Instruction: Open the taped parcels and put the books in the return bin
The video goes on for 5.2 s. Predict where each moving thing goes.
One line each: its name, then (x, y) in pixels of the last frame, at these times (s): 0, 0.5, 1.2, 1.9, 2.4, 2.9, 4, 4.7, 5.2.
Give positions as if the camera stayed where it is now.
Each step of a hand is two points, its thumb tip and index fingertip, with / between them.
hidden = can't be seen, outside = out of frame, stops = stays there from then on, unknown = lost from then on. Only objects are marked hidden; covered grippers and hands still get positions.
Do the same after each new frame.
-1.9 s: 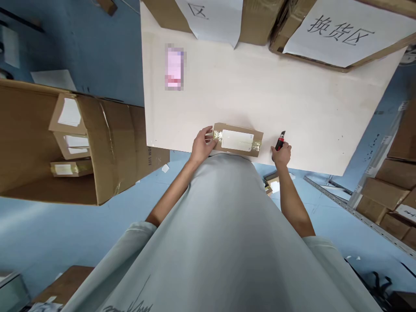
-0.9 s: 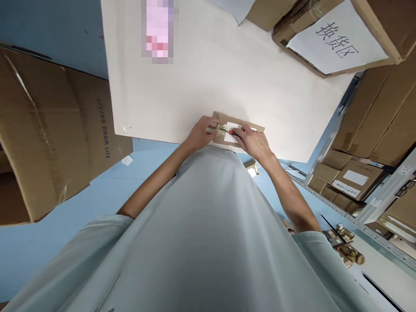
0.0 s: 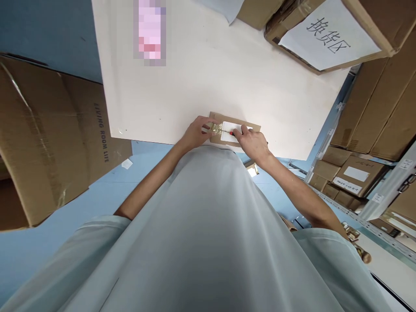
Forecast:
small taped cardboard parcel: (234, 131) (238, 133) (239, 132) (233, 128) (235, 129) (223, 127) stops
black and red utility knife: (235, 133) (266, 142) (262, 139) (265, 137) (265, 136) hidden (210, 134) (206, 145) (207, 149)
left hand: (215, 133)/(217, 124) (217, 134)/(218, 125) (238, 143)/(238, 118) (233, 148)/(226, 107) (227, 150)/(219, 109) (213, 143)/(206, 106) (212, 110)/(214, 111) stops
right hand: (243, 136)/(236, 133) (272, 143)/(265, 140) (259, 139)/(252, 137) (265, 134)/(254, 132) (266, 132)/(259, 132) unknown

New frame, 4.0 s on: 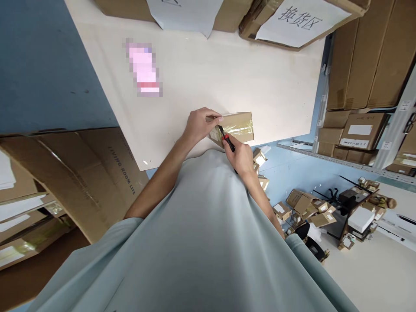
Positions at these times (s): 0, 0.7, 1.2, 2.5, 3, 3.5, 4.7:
black and red utility knife: (228, 140) (228, 150) (229, 153) (260, 140) (255, 134) (255, 142) (263, 134)
left hand: (221, 119)/(222, 119) (220, 122)/(223, 122) (221, 121)/(222, 121) (247, 132)/(252, 130) (246, 133)/(250, 129) (246, 136)/(249, 136) (235, 135)/(235, 126)
right hand: (224, 141)/(224, 135) (226, 151)/(228, 146) (228, 155)/(228, 150) (260, 140)/(259, 135) (255, 133)/(254, 130) (256, 144)/(255, 142) (263, 135)/(260, 138)

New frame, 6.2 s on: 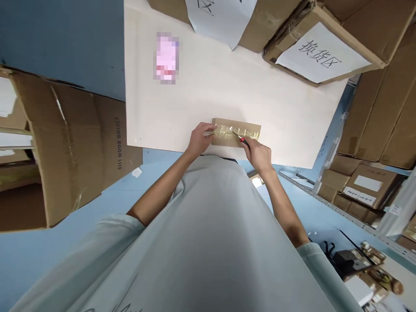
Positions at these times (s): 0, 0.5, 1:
black and red utility knife: (244, 141) (229, 134) (234, 135)
right hand: (244, 142)/(244, 140) (233, 135)/(230, 132) (243, 135)/(236, 134)

